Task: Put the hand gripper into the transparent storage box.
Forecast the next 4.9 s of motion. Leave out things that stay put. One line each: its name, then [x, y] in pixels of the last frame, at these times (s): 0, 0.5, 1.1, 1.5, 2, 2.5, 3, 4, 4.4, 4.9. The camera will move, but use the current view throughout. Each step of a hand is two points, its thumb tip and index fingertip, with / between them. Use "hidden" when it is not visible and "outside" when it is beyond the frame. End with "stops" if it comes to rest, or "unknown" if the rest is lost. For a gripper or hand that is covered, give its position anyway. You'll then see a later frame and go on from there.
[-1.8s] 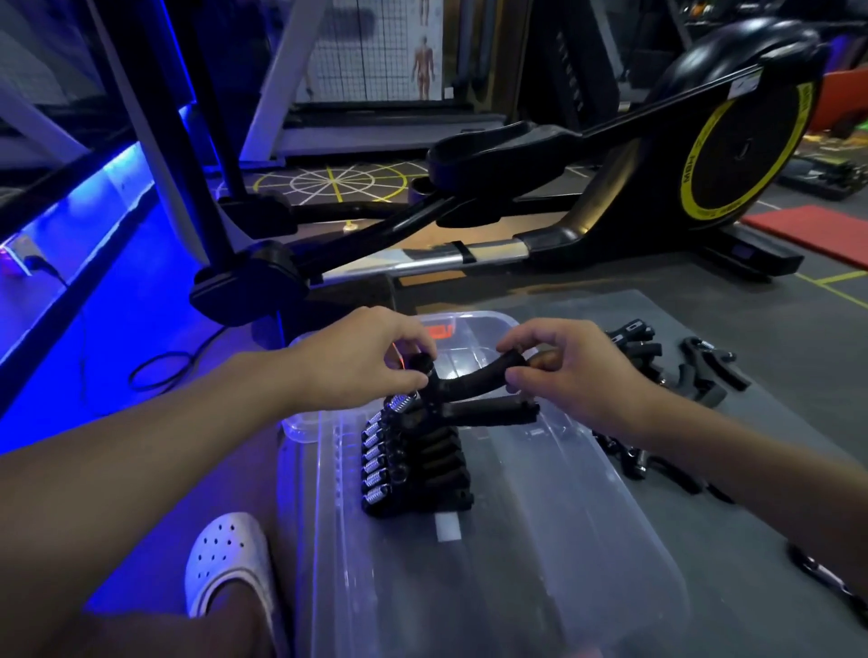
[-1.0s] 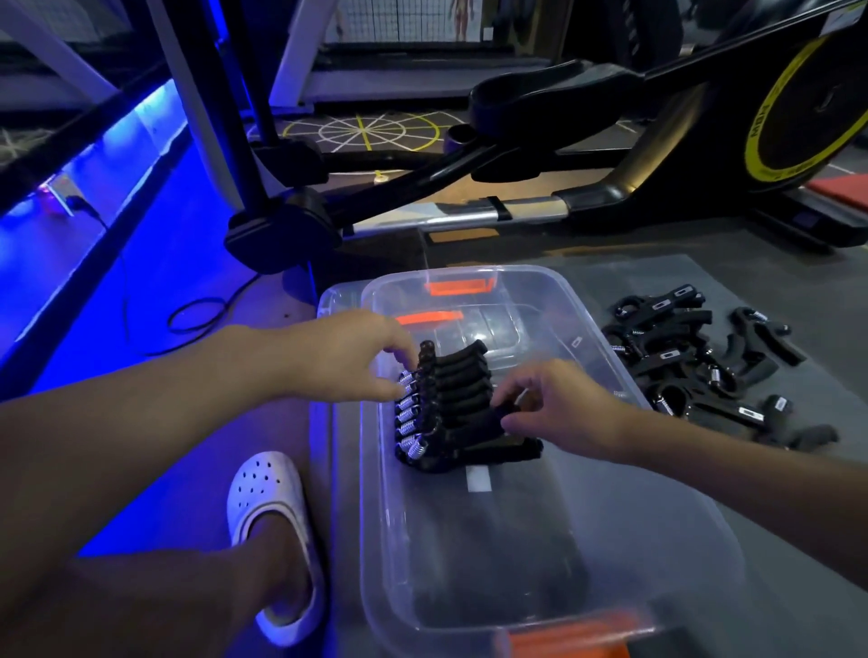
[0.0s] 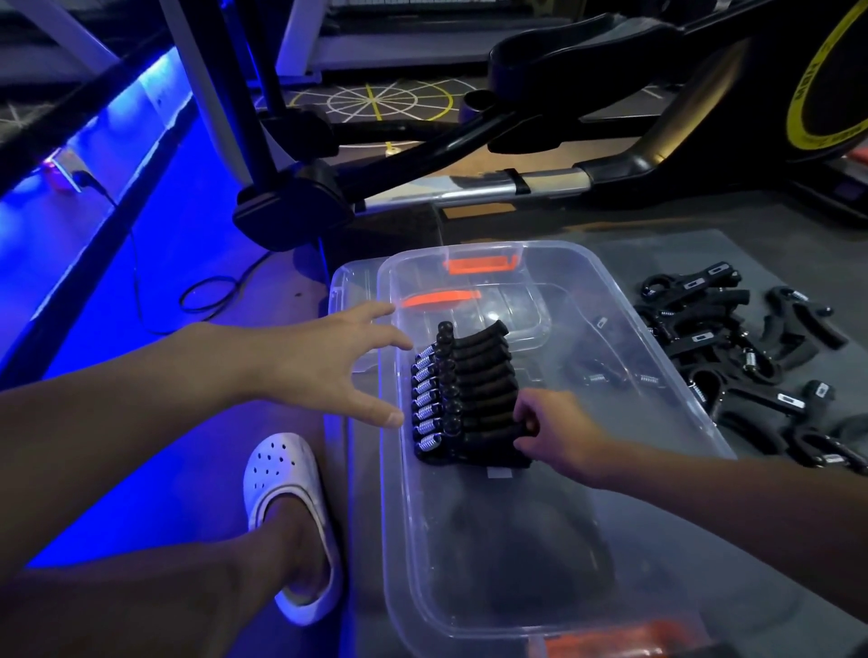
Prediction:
black hand gripper: [739, 395] [739, 395] [739, 395] [739, 395] [739, 395] [739, 395] [739, 395] [734, 401] [736, 393] [773, 295]
left hand: [405, 422]/[425, 341] [406, 422]/[423, 345] [402, 424]/[421, 344] [398, 426]/[409, 320] [401, 427]/[411, 319] [432, 394]/[431, 312] [619, 341]/[615, 297] [751, 423]/[703, 341] [733, 416]/[704, 343] [676, 343]/[682, 285]
right hand: [520, 441]/[518, 423] [514, 446]/[529, 428] [514, 446]/[529, 428] [512, 446]/[531, 428] [510, 444]/[530, 425] [502, 431]/[525, 404] [711, 338]/[719, 347] [691, 427]/[742, 405] [694, 421]/[733, 395] [713, 346]/[760, 292]

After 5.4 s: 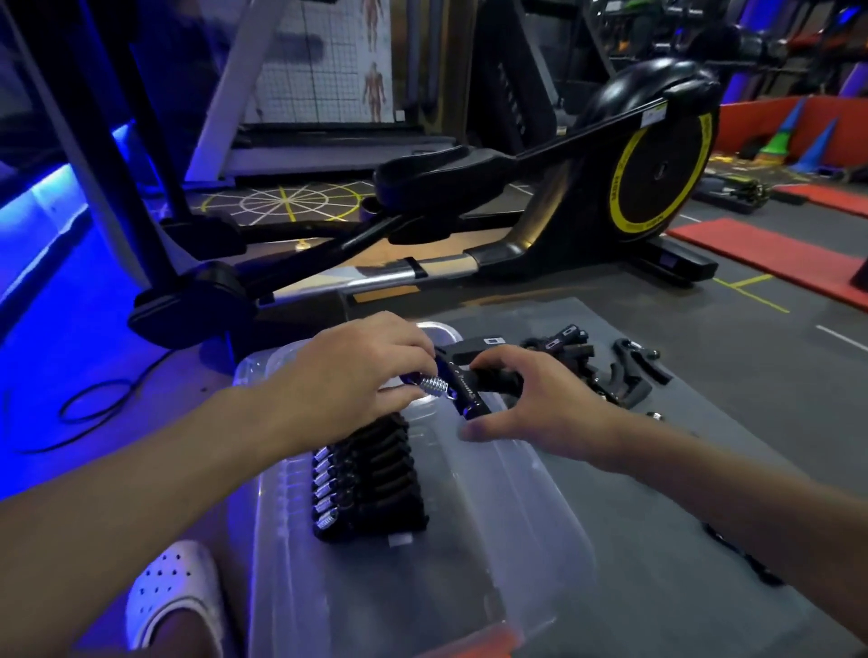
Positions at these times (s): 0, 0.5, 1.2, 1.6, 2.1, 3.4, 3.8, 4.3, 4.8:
black hand gripper: [461, 379] [393, 378] [389, 426] [370, 440] [377, 502] [366, 534] stops
left hand: [423, 393]/[435, 375] [365, 377]/[376, 369] [383, 399]/[396, 378] [354, 425]/[364, 406] [322, 443]/[333, 439] [278, 515]/[309, 424] stops
right hand: [458, 432]/[464, 377] [408, 412]/[409, 377] [420, 414]/[410, 406] [428, 420]/[418, 411] [416, 472]/[410, 463] [415, 520]/[413, 502] stops

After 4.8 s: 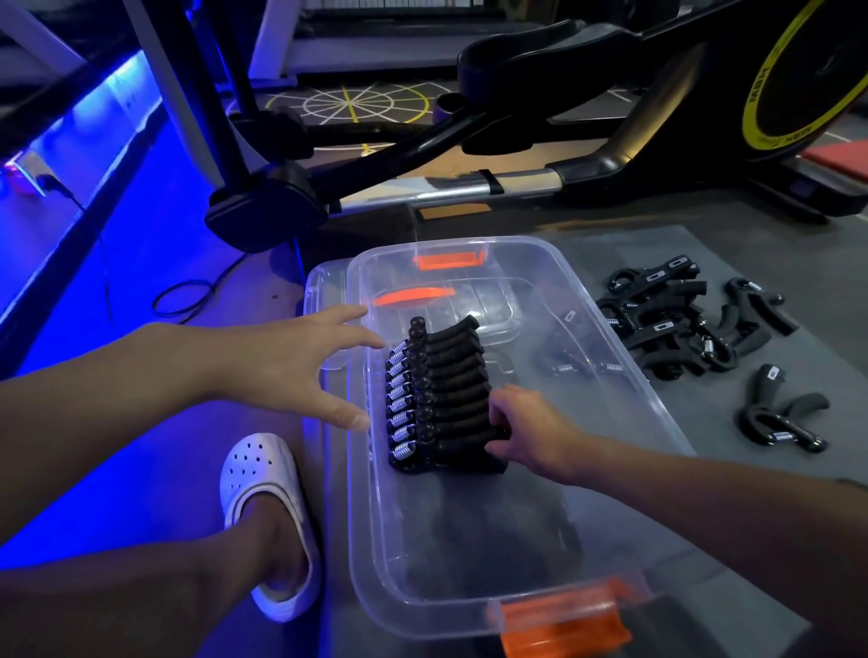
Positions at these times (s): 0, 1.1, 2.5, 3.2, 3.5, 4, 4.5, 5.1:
black hand gripper: [658, 357] [658, 357] [640, 371] [697, 332] [739, 270] [588, 276] [504, 326] [471, 405]
left hand: [370, 424]/[397, 338] [610, 362]/[603, 324] [641, 352]/[621, 305] [619, 323]/[617, 295] [618, 296]/[618, 257] [538, 268]/[546, 212] [479, 314]/[496, 286] [447, 386]/[461, 363]
right hand: [490, 446]/[499, 424] [697, 344]/[698, 358] [658, 389]/[669, 383] [721, 330]/[740, 326] [774, 247]/[800, 246] [628, 243]/[652, 251] [566, 307]/[566, 287] [538, 394]/[524, 370]

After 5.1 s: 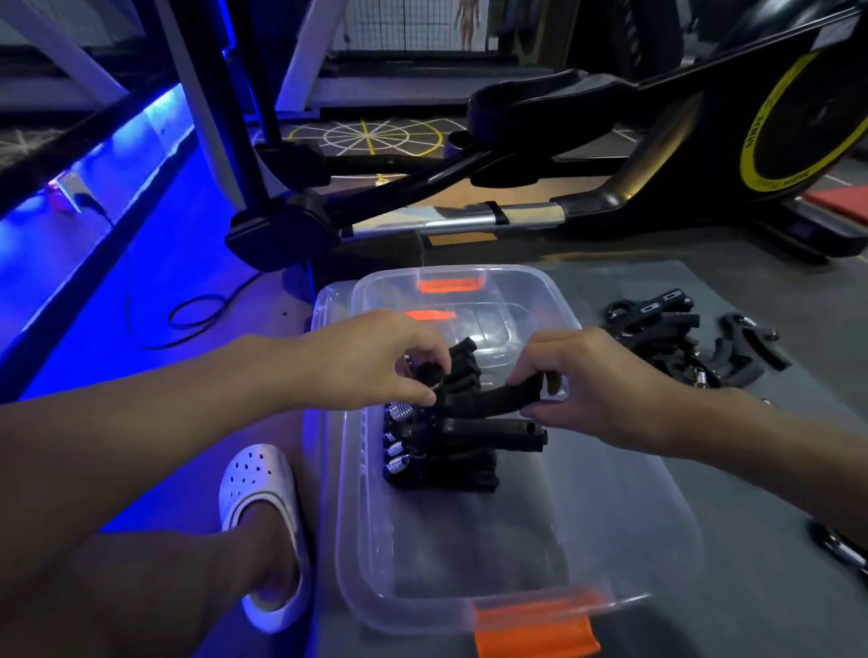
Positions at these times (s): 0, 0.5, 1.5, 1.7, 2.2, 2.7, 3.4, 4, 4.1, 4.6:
black hand gripper: [458, 418] [455, 478] [434, 485] [435, 485] [437, 484] [435, 485] [435, 487] [442, 491] stops
left hand: [437, 400]/[451, 379] [404, 402]/[416, 392] [368, 426]/[395, 370] [370, 425]/[395, 369] [369, 426]/[394, 369] [368, 424]/[393, 371] [369, 425]/[393, 370] [421, 379]/[422, 357] [453, 370]/[451, 353] [635, 405]/[616, 364]
right hand: [521, 411]/[508, 387] [498, 467]/[483, 445] [489, 486]/[488, 465] [485, 487]/[491, 464] [483, 489]/[493, 464] [478, 488]/[495, 463] [476, 490]/[489, 449] [483, 402]/[500, 389] [526, 344]/[536, 345] [708, 411]/[716, 417]

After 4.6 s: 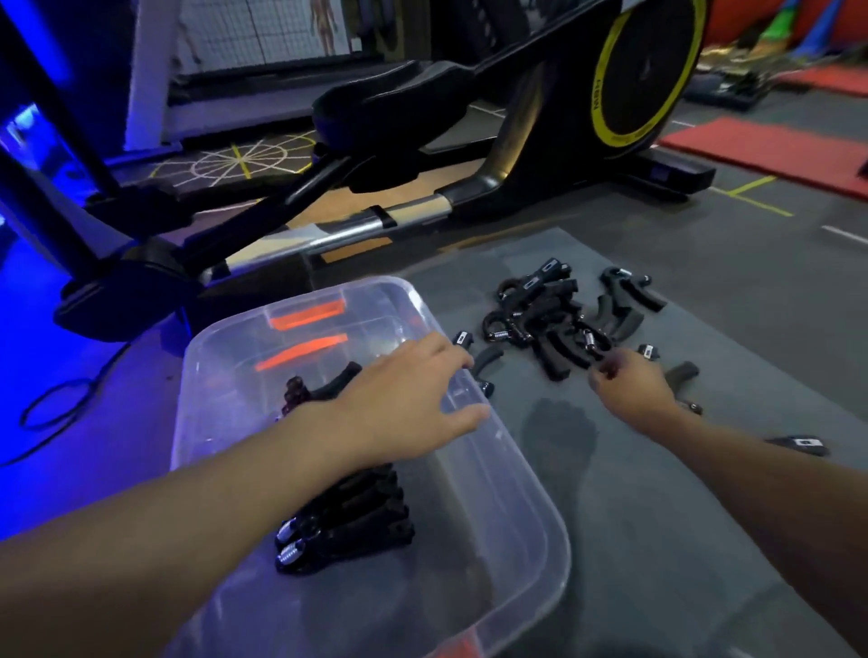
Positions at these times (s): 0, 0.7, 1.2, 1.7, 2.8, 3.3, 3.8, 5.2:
black hand gripper: [556, 345] [557, 352] [548, 379] [556, 381] [305, 391] [265, 419] [278, 438] [334, 565]
left hand: [490, 408]/[475, 365] [506, 401]/[469, 326] [506, 405]/[468, 334] [493, 398]/[468, 340] [261, 345]/[264, 285] [234, 391]/[230, 375] [258, 431]/[245, 406] [203, 539]/[229, 477]
right hand: [591, 376]/[600, 379] [539, 377]/[574, 350] [543, 421]/[572, 386] [552, 417]/[583, 392] [375, 451]/[323, 344] [355, 442]/[288, 360] [358, 393]/[329, 374] [368, 540]/[354, 525]

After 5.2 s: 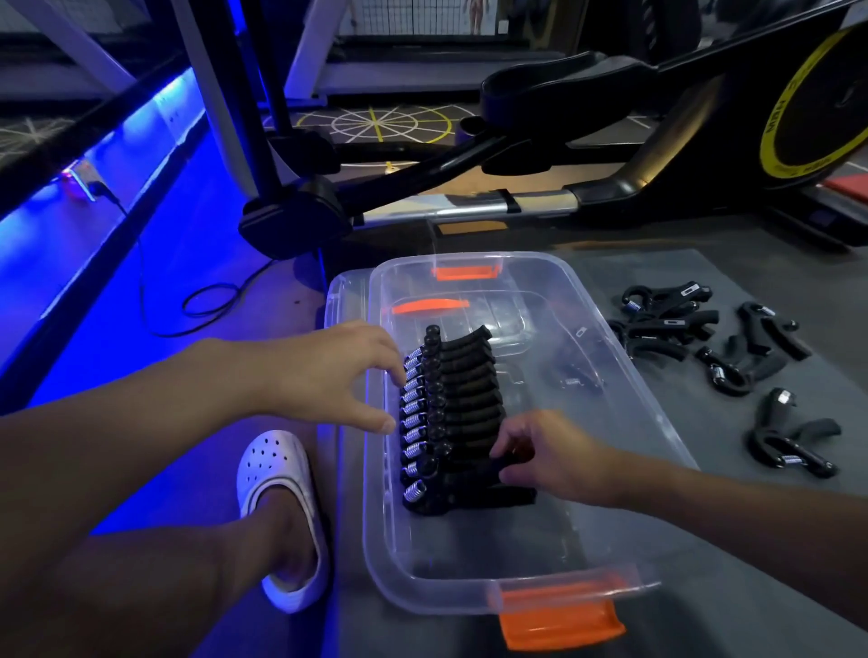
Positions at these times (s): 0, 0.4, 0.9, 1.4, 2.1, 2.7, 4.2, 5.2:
black hand gripper: [464, 487] [458, 489] [456, 491] [456, 490] [457, 491] [457, 491] [503, 471] [503, 471]
black hand gripper: [580, 364] [580, 364] [580, 364] [580, 364] [580, 364] [580, 364] [577, 363] [588, 382]
left hand: [401, 423]/[417, 384] [401, 425]/[417, 386] [396, 425]/[412, 387] [392, 438]/[416, 380] [392, 438]/[415, 380] [393, 439]/[415, 381] [600, 387]/[630, 331] [581, 382]/[630, 336]
right hand: [500, 476]/[491, 459] [501, 479]/[494, 461] [510, 487]/[512, 468] [511, 490]/[517, 470] [506, 494]/[512, 456] [504, 492]/[511, 454] [594, 387]/[597, 365] [586, 415]/[588, 374]

